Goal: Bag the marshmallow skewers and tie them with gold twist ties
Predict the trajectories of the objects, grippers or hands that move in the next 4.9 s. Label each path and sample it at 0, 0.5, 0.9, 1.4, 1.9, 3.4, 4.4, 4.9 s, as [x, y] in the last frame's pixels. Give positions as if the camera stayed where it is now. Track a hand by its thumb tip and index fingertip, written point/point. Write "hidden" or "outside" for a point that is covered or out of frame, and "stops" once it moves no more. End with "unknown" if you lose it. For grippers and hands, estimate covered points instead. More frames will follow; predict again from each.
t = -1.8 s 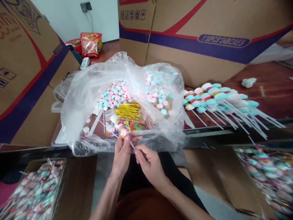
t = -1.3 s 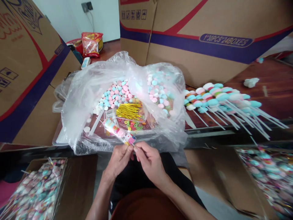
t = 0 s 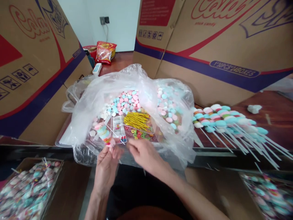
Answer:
marshmallow skewer: [105, 134] [115, 132] [119, 132] [119, 132] [119, 133] [142, 137] [154, 140] [192, 166]
clear printed candy bag: [104, 133] [115, 131] [119, 131] [119, 131] [119, 131] [142, 136] [153, 138] [191, 164]
gold twist tie: hidden hidden hidden hidden [137, 115] [139, 150] [156, 159] [207, 195]
left hand: [113, 148]/[116, 145] [118, 145]/[115, 149] [120, 143]/[120, 148] [121, 144]/[120, 147] [120, 143]/[119, 146] [140, 148]/[138, 150] [153, 149]/[154, 148] [207, 190]/[192, 175]
right hand: [129, 145]/[130, 154] [137, 119]/[136, 121] [140, 118]/[136, 119] [139, 119]/[132, 115] [140, 115]/[138, 116] [144, 150]/[143, 154] [162, 158]/[158, 157] [223, 201]/[206, 195]

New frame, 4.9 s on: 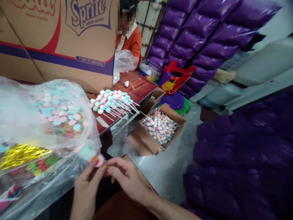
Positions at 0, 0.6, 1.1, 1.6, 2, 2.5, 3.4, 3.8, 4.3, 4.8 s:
marshmallow skewer: hidden hidden hidden hidden hidden hidden [79, 134] [62, 164] [55, 177] [49, 182]
clear printed candy bag: hidden hidden outside [45, 183] [53, 184] [69, 167] [28, 179] [21, 185] [33, 186] [44, 183]
left hand: [106, 163]/[101, 158] outside outside [23, 199]/[47, 187] [41, 183]/[45, 188] [48, 172]/[50, 177] [13, 184]/[17, 189] [1, 190]/[12, 194] [1, 195]/[18, 190] [20, 186]/[35, 180]
right hand: [108, 166]/[102, 170] [120, 144]/[121, 144] [62, 193]/[62, 195] [42, 183]/[47, 187] [62, 173]/[75, 180] [88, 150]/[93, 167] [94, 139]/[92, 141] [87, 159]/[77, 164] [80, 166]/[75, 174] [73, 174]/[67, 182]

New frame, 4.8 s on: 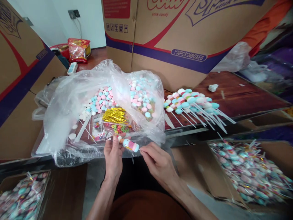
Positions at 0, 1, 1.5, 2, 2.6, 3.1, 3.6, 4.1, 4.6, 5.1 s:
marshmallow skewer: [129, 144] [104, 143] [90, 139] [93, 133] [115, 130] [116, 132] [117, 129] [118, 133] [111, 142] [253, 158]
clear printed candy bag: [125, 142] [104, 142] [89, 137] [93, 130] [115, 129] [116, 130] [117, 128] [118, 132] [110, 140] [254, 157]
gold twist tie: hidden hidden hidden [107, 108] [110, 142] [117, 146] [120, 144] [117, 149] [120, 160] hidden
left hand: [117, 135]/[119, 136] [113, 145]/[118, 143] [93, 147]/[96, 148] [95, 142]/[97, 146] [112, 143]/[112, 144] [117, 143]/[116, 147] [117, 141]/[117, 145] [108, 139]/[120, 140] [122, 152]/[124, 152] [101, 126]/[99, 129]
right hand: [144, 150]/[139, 153] [118, 152]/[116, 151] [110, 118]/[108, 122] [114, 111]/[111, 113] [115, 142]/[118, 146] [121, 143]/[122, 148] [124, 142]/[120, 146] [123, 145]/[120, 150] [124, 154]/[122, 166] [243, 160]/[225, 159]

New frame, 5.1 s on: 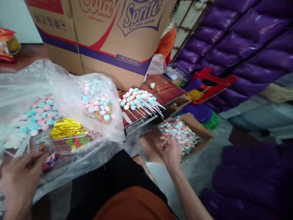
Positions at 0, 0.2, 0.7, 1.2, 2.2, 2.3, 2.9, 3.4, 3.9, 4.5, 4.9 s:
marshmallow skewer: [123, 105] [123, 105] [123, 105] [123, 105] [123, 105] [124, 106] [121, 121] [102, 148] [89, 160] [73, 160] [56, 162]
clear printed candy bag: hidden hidden [40, 160] [69, 165] [79, 153] [77, 154] [64, 154] [62, 160] [74, 162] [67, 162] [49, 166]
left hand: [46, 149]/[44, 153] [47, 150]/[45, 151] [35, 156]/[36, 156] [49, 173]/[69, 171] [64, 154]/[64, 159] [61, 155]/[62, 159] [47, 157]/[54, 162] [41, 162]/[49, 165] [51, 163]/[61, 163] [63, 159]/[71, 155] [60, 163]/[71, 159]
right hand: [169, 135]/[163, 137] [151, 135]/[150, 134] [65, 176]/[64, 169] [67, 162]/[70, 165] [119, 121]/[117, 130] [124, 113]/[123, 117] [126, 130]/[124, 131] [116, 149]/[109, 152] [104, 156]/[99, 162] [91, 159]/[86, 166] [84, 166]/[85, 176]

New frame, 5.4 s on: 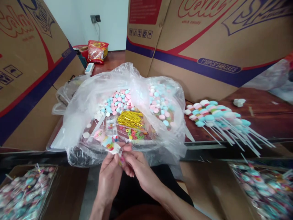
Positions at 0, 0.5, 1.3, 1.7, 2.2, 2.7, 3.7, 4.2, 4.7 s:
marshmallow skewer: [108, 142] [107, 138] [120, 134] [129, 135] [130, 137] [138, 140] [139, 165] hidden hidden
clear printed candy bag: [108, 142] [108, 135] [120, 132] [129, 132] [129, 136] [137, 138] [130, 161] hidden hidden
gold twist tie: hidden hidden [117, 149] [123, 146] [129, 153] [133, 153] [138, 162] hidden hidden
left hand: [119, 152]/[122, 149] [109, 148]/[113, 151] [121, 145]/[119, 147] [127, 148]/[126, 150] [129, 153]/[125, 157] [132, 151]/[132, 150] unknown
right hand: [122, 153]/[124, 167] [135, 115]/[133, 116] [125, 148]/[122, 151] [131, 147]/[129, 152] [131, 151]/[136, 155] [135, 150]/[133, 154] [139, 162]/[139, 165] unknown

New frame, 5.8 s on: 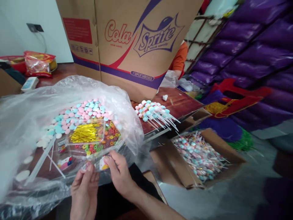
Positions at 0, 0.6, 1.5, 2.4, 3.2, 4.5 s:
clear printed candy bag: [97, 165] [98, 158] [78, 160] [79, 163] [86, 163] [86, 159]
marshmallow skewer: hidden hidden [109, 155] [107, 165] [105, 164] [93, 163]
left hand: [92, 164]/[88, 169] [90, 155]/[87, 160] [71, 156]/[74, 159] [66, 161]/[71, 159] [77, 161]/[80, 164] [89, 162]/[94, 159]
right hand: [106, 158]/[110, 168] [143, 128]/[142, 136] [128, 161]/[124, 164] [124, 166]/[122, 171] [122, 166]/[118, 170] [106, 171]/[106, 181]

